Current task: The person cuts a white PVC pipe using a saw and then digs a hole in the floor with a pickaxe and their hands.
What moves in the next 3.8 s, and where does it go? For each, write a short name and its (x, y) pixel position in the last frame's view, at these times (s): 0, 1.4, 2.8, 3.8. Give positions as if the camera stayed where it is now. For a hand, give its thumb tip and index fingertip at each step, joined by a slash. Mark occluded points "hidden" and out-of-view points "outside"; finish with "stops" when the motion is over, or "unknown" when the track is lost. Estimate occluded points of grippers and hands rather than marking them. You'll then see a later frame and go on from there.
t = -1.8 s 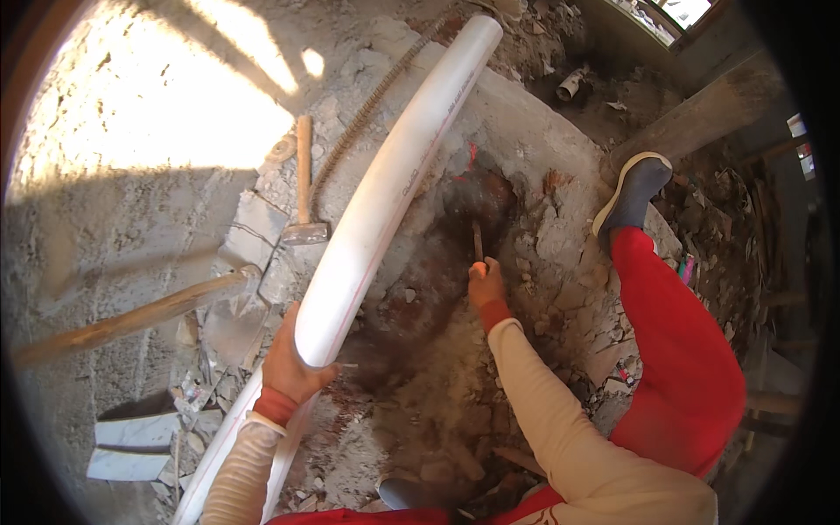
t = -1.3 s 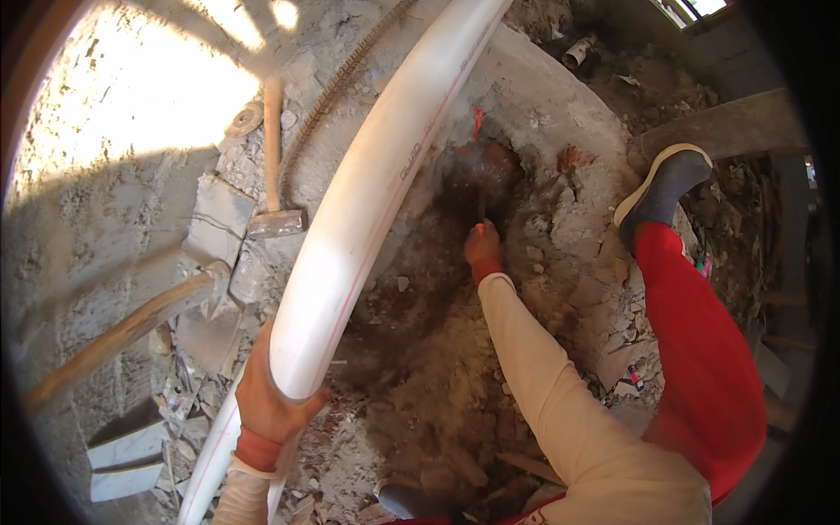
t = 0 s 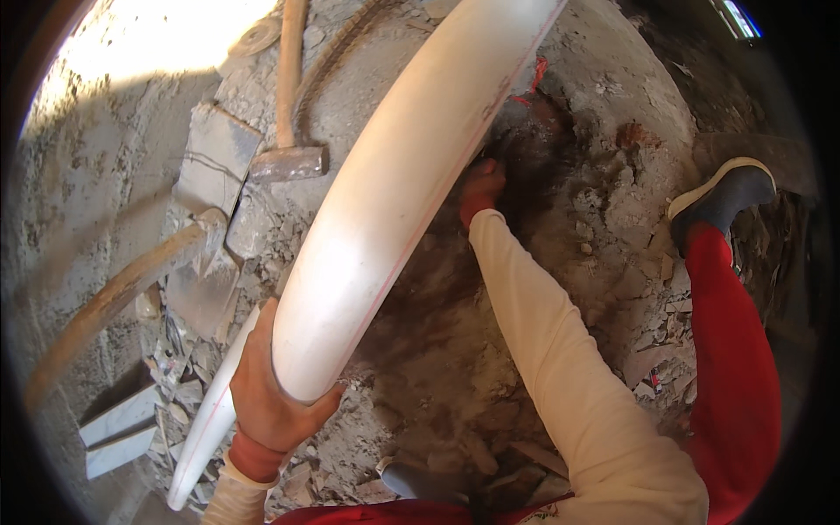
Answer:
long white PVC pipe: (328, 315) (339, 310) (323, 320) (319, 283)
chisel with orange handle: (491, 157) hidden (534, 162) (406, 298)
right hand: (484, 158)/(482, 160) (503, 162)/(504, 166) (522, 169)/(525, 172) (527, 107)/(536, 96)

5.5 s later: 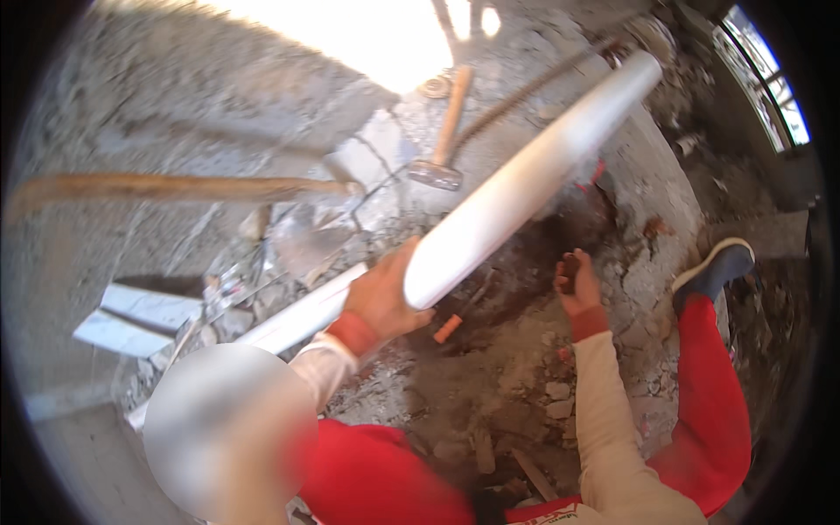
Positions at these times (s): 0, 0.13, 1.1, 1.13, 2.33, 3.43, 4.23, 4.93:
long white PVC pipe: (453, 256) (449, 252) (451, 249) (452, 248) (444, 249) (437, 259) (419, 261) (403, 280)
handful of brown soil: (570, 268) (570, 254) (715, 309) (734, 322) hidden hidden hidden hidden
left hand: (426, 311)/(412, 239) (431, 310)/(416, 236) (428, 308)/(423, 241) (428, 308)/(423, 241) (419, 310)/(411, 239) (413, 321)/(400, 250) (399, 329)/(384, 258) (373, 333)/(360, 265)
right hand: (577, 248)/(568, 254) (580, 230)/(569, 237) (732, 277)/(711, 287) (749, 296)/(728, 304) (702, 306)/(703, 299) (552, 243)/(557, 238) (588, 208)/(589, 204) (592, 214)/(598, 195)

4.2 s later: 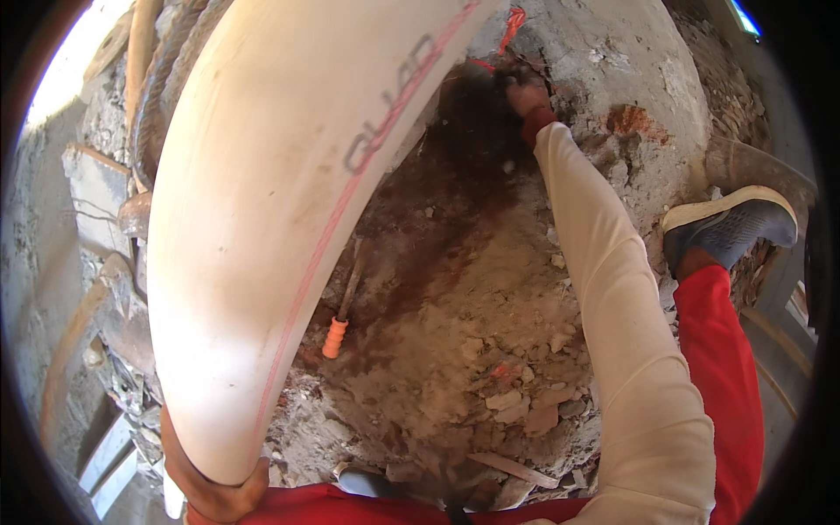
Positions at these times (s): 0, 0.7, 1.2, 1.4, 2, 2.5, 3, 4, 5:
long white PVC pipe: (226, 335) (226, 361) (267, 371) (263, 385) (241, 419) (227, 450) (229, 419) (217, 429) (253, 379)
chisel with orange handle: (344, 310) (344, 310) (344, 310) (344, 310) (344, 310) (344, 310) (344, 310) (344, 310) (353, 290)
left hand: (252, 463)/(172, 394) (233, 467)/(159, 418) (249, 462)/(169, 394) (250, 462)/(166, 393) (240, 455)/(167, 390) (257, 460)/(171, 415) (253, 435)/(179, 388) (232, 466)/(194, 472) (216, 500)/(212, 472)
right hand: (506, 77)/(506, 69) (514, 84)/(519, 55) (507, 77)/(506, 60) (502, 88)/(508, 69) (447, 131)/(478, 112) (435, 166)/(452, 149) (447, 212)/(463, 215) (750, 393)/(756, 390) (346, 277)/(366, 273)

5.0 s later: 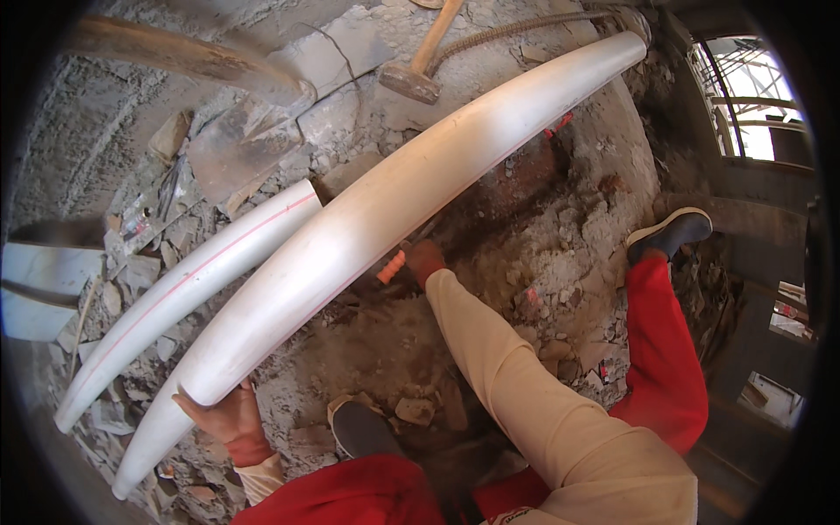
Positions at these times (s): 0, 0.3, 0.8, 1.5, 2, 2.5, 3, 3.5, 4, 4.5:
long white PVC pipe: (322, 260) (315, 257) (322, 265) (320, 405) (369, 349) (333, 332) (326, 325) (320, 327) (306, 337) (301, 339)
chisel with orange handle: (407, 249) (409, 254) (552, 364) (537, 368) (537, 368) (537, 368) (537, 368) (537, 368) hidden hidden
left hand: (174, 392)/(189, 357) (173, 398)/(186, 366) (165, 446)/(168, 407) (213, 473)/(220, 434) (167, 424)/(175, 394) (164, 424)/(170, 399) (167, 434)/(167, 414) (177, 438)/(177, 419) (173, 430)/(177, 409) (174, 428)/(180, 404)
right hand: (401, 241)/(411, 249) (405, 242)/(408, 254) (544, 346)/(555, 348) (623, 200)/(597, 190) (444, 309)/(445, 290) (403, 272)/(397, 265) (421, 252)/(411, 250) (434, 236)/(423, 237) (442, 228)/(430, 232) (433, 220)/(430, 230)

